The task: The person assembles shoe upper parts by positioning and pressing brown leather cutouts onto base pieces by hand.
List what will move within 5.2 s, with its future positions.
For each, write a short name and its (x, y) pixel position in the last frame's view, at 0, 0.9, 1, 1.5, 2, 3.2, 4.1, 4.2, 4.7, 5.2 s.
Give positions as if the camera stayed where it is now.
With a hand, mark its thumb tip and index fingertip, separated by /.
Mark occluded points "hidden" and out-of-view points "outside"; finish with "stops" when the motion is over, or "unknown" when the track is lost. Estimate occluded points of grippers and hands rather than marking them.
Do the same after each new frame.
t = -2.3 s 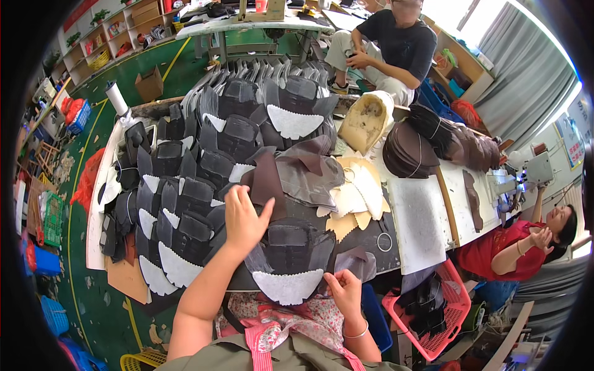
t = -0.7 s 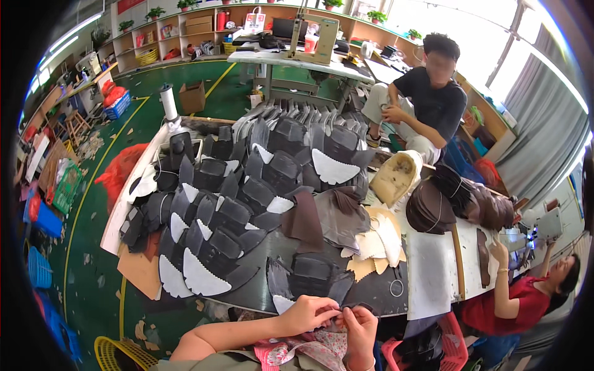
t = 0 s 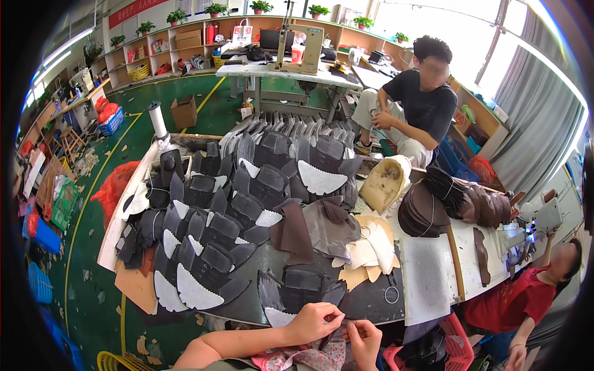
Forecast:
brown leather cutout: (336, 341) (345, 354) (343, 354) (314, 345) (331, 326) (331, 331) (318, 319) (316, 313) (314, 312) (304, 306)
left hand: (342, 318)/(338, 316) (348, 341)/(348, 336) (348, 339)/(348, 334) (329, 324)/(331, 322) (332, 308)/(323, 310) outside/(341, 361) (306, 302)/(312, 298) (301, 297)/(308, 293) (280, 292)/(279, 294) (249, 291)/(242, 277)
right hand: (349, 324)/(348, 324) (351, 338)/(352, 345) (348, 338)/(352, 347) (322, 331)/(330, 339) (333, 334)/(336, 346) (368, 331)/(347, 327) (354, 307)/(342, 302) (359, 300)/(346, 296) (357, 301)/(352, 303) (350, 322)/(365, 314)

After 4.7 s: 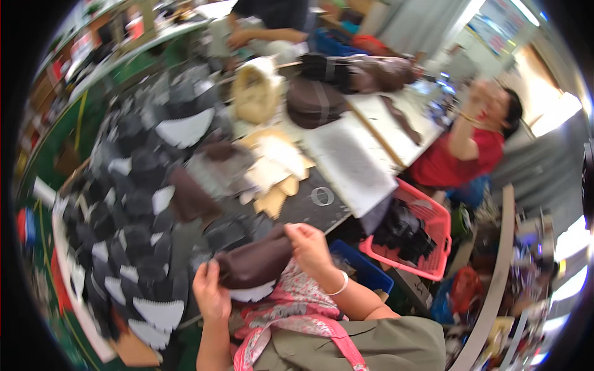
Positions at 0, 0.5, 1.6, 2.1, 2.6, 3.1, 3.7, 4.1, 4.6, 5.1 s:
brown leather cutout: (254, 261) (234, 265) (253, 274) (251, 272) (249, 272) (252, 271) (248, 270) (249, 268) (252, 267) (245, 262)
left hand: (212, 263)/(213, 266) (186, 284)/(171, 275) (205, 273)/(205, 275) (206, 269)/(207, 275) (207, 269)/(202, 273) (222, 271)/(216, 253) (265, 300)/(252, 292) (265, 304)/(263, 298) (245, 273)/(237, 253) (226, 242)/(220, 231)
right hand: (287, 224)/(284, 229) (286, 254)/(294, 239) (278, 233)/(279, 230) (276, 229)/(279, 220) (275, 231)/(278, 218) (274, 237)/(277, 223) (268, 235)/(271, 221) (274, 231)/(277, 222) (273, 232)/(277, 217) (263, 251)/(262, 241)

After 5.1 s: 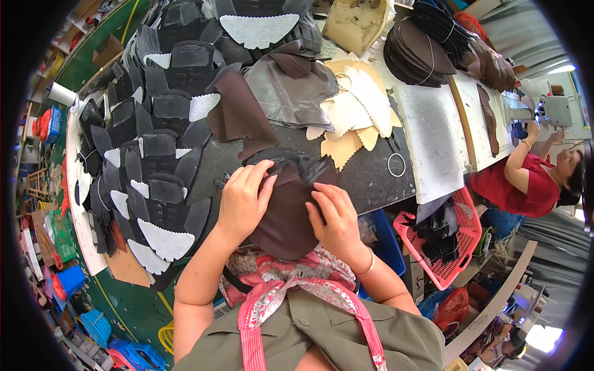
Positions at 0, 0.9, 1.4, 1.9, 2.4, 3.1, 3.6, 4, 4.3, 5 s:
brown leather cutout: (240, 112) (240, 112) (240, 112) (240, 112) (246, 115) (311, 140) (347, 153) (427, 158) (445, 198) (362, 213)
black shoe upper with white toe patch: (259, 15) (259, 15) (259, 15) (259, 15) (259, 15) (259, 15) (259, 15) (259, 15) (265, 13) (285, 197)
left hand: (273, 179)/(270, 165) (254, 201)/(259, 188) (243, 216)/(246, 202) (243, 216)/(242, 210) (243, 121)/(240, 112) (309, 120)/(315, 124) (338, 118)/(342, 122) (278, 58)/(279, 37) (263, 47)/(265, 30) (301, 259)/(303, 236)
right hand: (313, 204)/(317, 194) (273, 235)/(275, 187) (290, 274)/(275, 228) (290, 235)/(288, 217) (281, 147)/(290, 119) (327, 180)/(373, 132) (339, 181)/(385, 154) (456, 154)/(458, 151) (433, 179)/(433, 179) (372, 195)/(368, 198)

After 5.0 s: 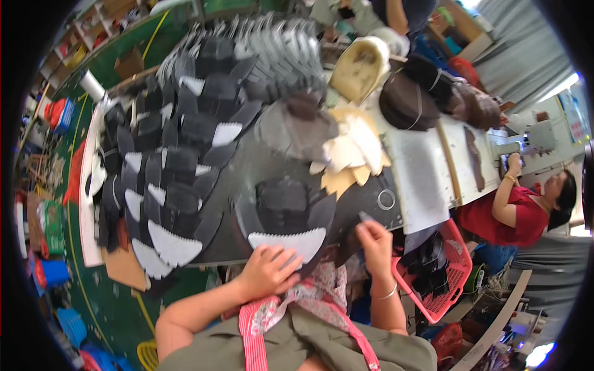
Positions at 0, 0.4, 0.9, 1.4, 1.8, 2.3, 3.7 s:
brown leather cutout: (351, 241) (346, 247) (323, 265) (316, 252) (317, 255) (322, 257) (339, 237)
left hand: (295, 280)/(299, 258) (298, 280)/(297, 259) (329, 259)/(325, 248) (313, 246)/(316, 239) (311, 249)/(313, 239) (305, 250)/(307, 246) (299, 245)/(295, 237)
right hand: (359, 226)/(356, 229) (343, 239)/(342, 245) (334, 247)/(336, 253) (319, 241)/(322, 244) (319, 245)/(320, 243) (315, 252)/(317, 249) (335, 235)/(348, 241)

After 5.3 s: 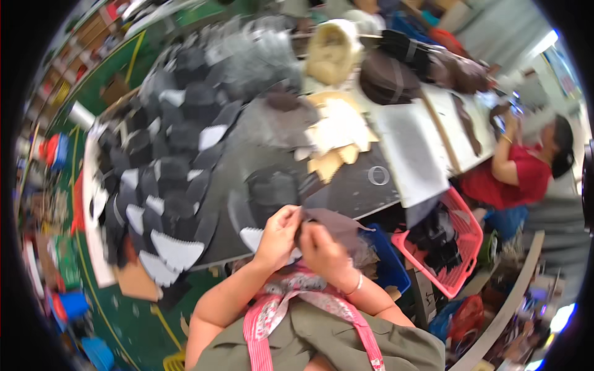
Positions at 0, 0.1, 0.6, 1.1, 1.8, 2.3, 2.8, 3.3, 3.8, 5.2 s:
brown leather cutout: (332, 227) (331, 232) (329, 216) (314, 239) (323, 239) (305, 244) (300, 235) (292, 277) (289, 280) (281, 238)
clear plastic backing film: hidden hidden (371, 228) (355, 253) hidden hidden hidden hidden hidden hidden
left hand: (300, 213)/(306, 214) (303, 209)/(309, 212) (305, 183)/(306, 196) (302, 202)/(306, 214) (353, 299)/(340, 279) (283, 252)/(286, 235) (264, 238)/(258, 233) (247, 239)/(246, 236) (250, 249)/(232, 232) (239, 215)/(234, 215)
right hand: (305, 236)/(305, 230) (308, 238)/(307, 231) (402, 214)/(397, 224) (370, 244)/(375, 246) (352, 227)/(332, 222) (333, 219)/(318, 212) (332, 208)/(324, 200) (338, 280)/(325, 281) (333, 277)/(323, 270) (323, 221)/(325, 218)

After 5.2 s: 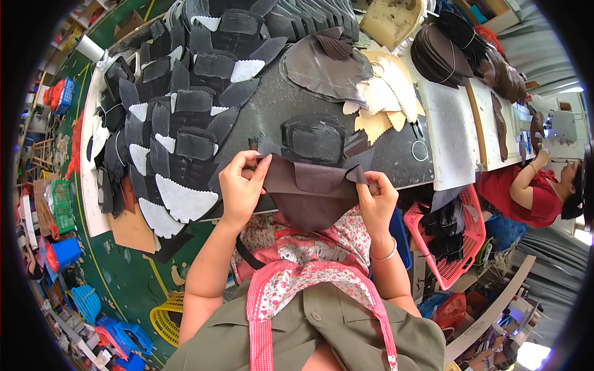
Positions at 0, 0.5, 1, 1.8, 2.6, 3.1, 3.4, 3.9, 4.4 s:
brown leather cutout: (312, 193) (311, 192) (312, 191) (308, 183) (301, 177) (314, 169) (316, 170) (315, 167) (316, 164)
left hand: (268, 158)/(262, 158) (267, 158)/(262, 158) (263, 159)/(260, 139) (297, 140)/(295, 132) (281, 197)/(269, 191) (263, 159)/(254, 151) (262, 152)/(256, 147) (282, 199)/(283, 184) (288, 188)/(285, 179)
right hand: (359, 182)/(361, 179) (359, 177)/(360, 176) (367, 161)/(375, 168) (332, 185)/(329, 169) (318, 143)/(319, 125) (284, 223)/(293, 178) (287, 220)/(293, 178) (305, 213)/(306, 195) (299, 205)/(304, 196)

